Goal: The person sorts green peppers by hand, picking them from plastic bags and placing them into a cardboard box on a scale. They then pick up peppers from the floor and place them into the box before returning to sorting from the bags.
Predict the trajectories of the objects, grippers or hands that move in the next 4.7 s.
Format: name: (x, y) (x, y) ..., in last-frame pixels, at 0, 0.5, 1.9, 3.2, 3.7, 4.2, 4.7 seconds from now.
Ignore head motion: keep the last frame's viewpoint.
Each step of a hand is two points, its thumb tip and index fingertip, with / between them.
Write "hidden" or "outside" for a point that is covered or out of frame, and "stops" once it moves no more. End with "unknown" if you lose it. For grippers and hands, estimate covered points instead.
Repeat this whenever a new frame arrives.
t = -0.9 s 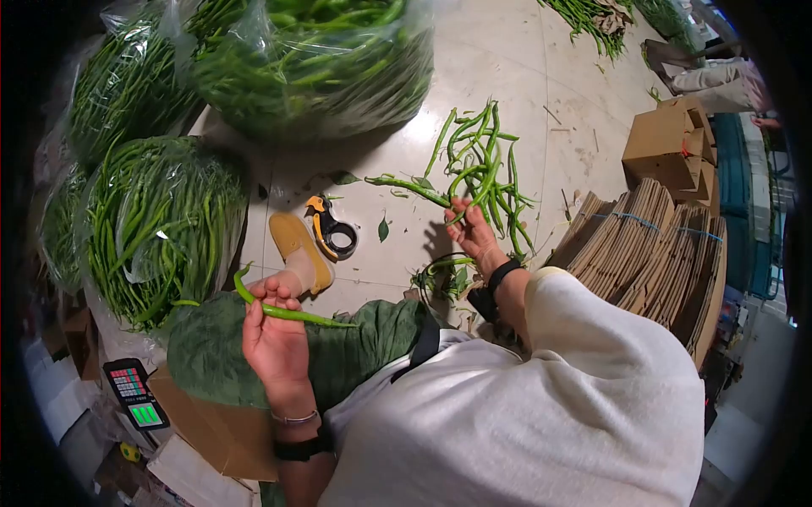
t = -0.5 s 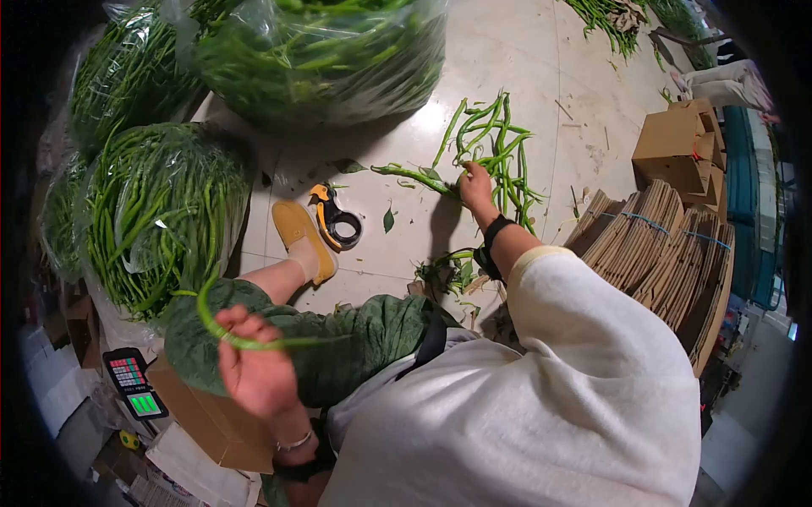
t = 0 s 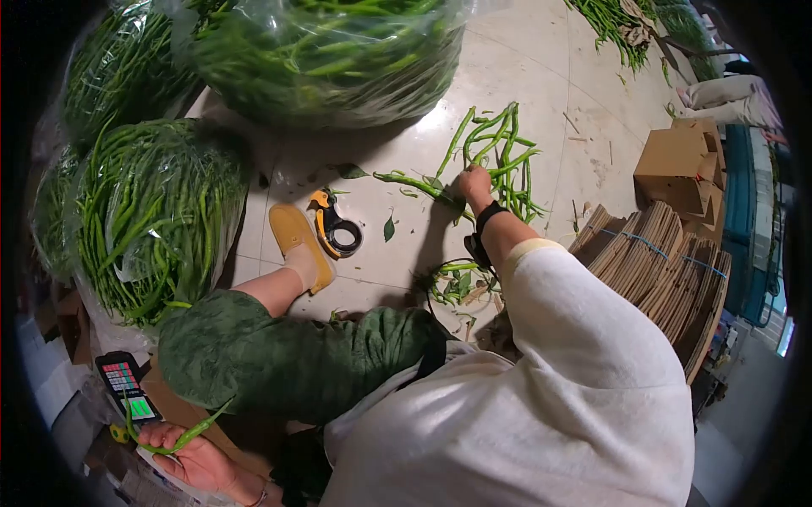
curved green pepper: (178, 444) (197, 469) outside hidden hidden hidden hidden
long green pepper: hidden (329, 223) (191, 417) (211, 499) outside hidden hidden
left hand: (159, 459)/(142, 439) (183, 480)/(159, 457) outside outside outside (197, 362)/(196, 326) (146, 321)/(150, 275)
right hand: (462, 173)/(465, 174) (378, 287)/(359, 277) (295, 442)/(293, 442) (266, 449)/(260, 450) (273, 468)/(265, 454) (520, 193)/(519, 190) outside

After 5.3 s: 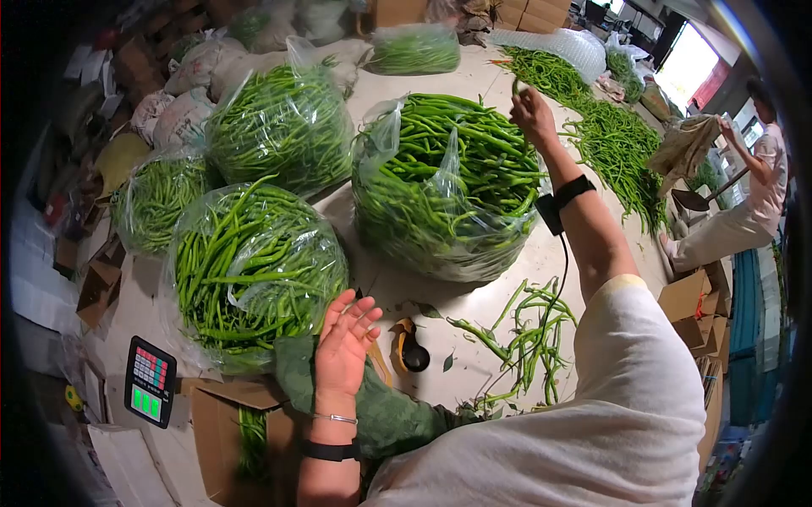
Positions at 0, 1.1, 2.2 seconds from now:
left hand: (341, 316)/(351, 294) (378, 275)/(389, 266) (381, 278)/(393, 267)
right hand: (509, 99)/(514, 101) (407, 127)/(423, 104) (415, 119)/(399, 92)

